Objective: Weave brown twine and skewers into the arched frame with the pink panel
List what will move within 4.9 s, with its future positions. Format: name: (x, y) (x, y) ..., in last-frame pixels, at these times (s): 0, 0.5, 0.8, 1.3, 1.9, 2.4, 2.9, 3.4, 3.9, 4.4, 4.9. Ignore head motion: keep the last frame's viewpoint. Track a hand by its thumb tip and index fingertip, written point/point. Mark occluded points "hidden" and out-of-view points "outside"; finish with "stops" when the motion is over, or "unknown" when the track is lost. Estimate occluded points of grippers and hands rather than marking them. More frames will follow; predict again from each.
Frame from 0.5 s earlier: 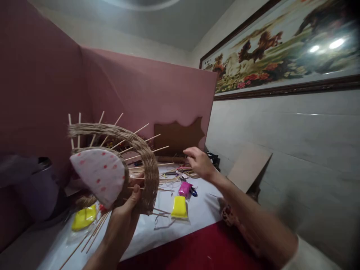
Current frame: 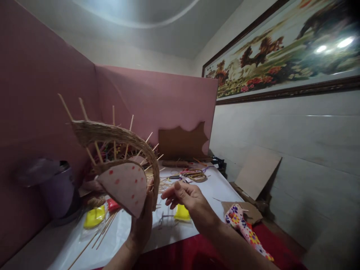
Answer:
arched woven frame with pink panel: (123, 167) (190, 198) (191, 209) (184, 199) (180, 203) (180, 207) (209, 214) (281, 258) outside outside (245, 229)
brown twine strand: hidden hidden hidden (164, 188) (162, 189) (165, 191) (176, 197) (209, 216) (272, 232) (179, 151) (208, 195)
left hand: (150, 192)/(151, 179) (155, 183)/(165, 173) (157, 190)/(171, 179) (163, 187)/(164, 183) (161, 191)/(161, 189) (162, 194)/(164, 189) (174, 206)/(177, 206) (205, 226)/(199, 231) (243, 217)/(236, 197) (176, 128)/(176, 128) (187, 178)/(191, 173)

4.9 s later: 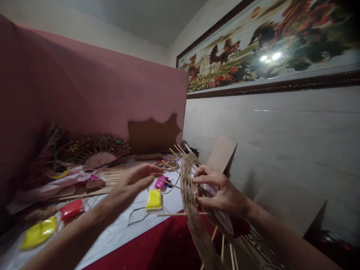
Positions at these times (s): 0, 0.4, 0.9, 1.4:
arched woven frame with pink panel: (201, 206) (163, 202) (150, 205) (151, 208)
brown twine strand: (172, 184) (138, 191) (127, 193) (125, 195)
left hand: (151, 170)/(156, 166) (143, 186)/(148, 179) (128, 191)/(133, 187) (127, 192)/(122, 207)
right hand: (197, 198)/(192, 186) (161, 197)/(157, 186) (147, 200)/(144, 190) (149, 202)/(146, 192)

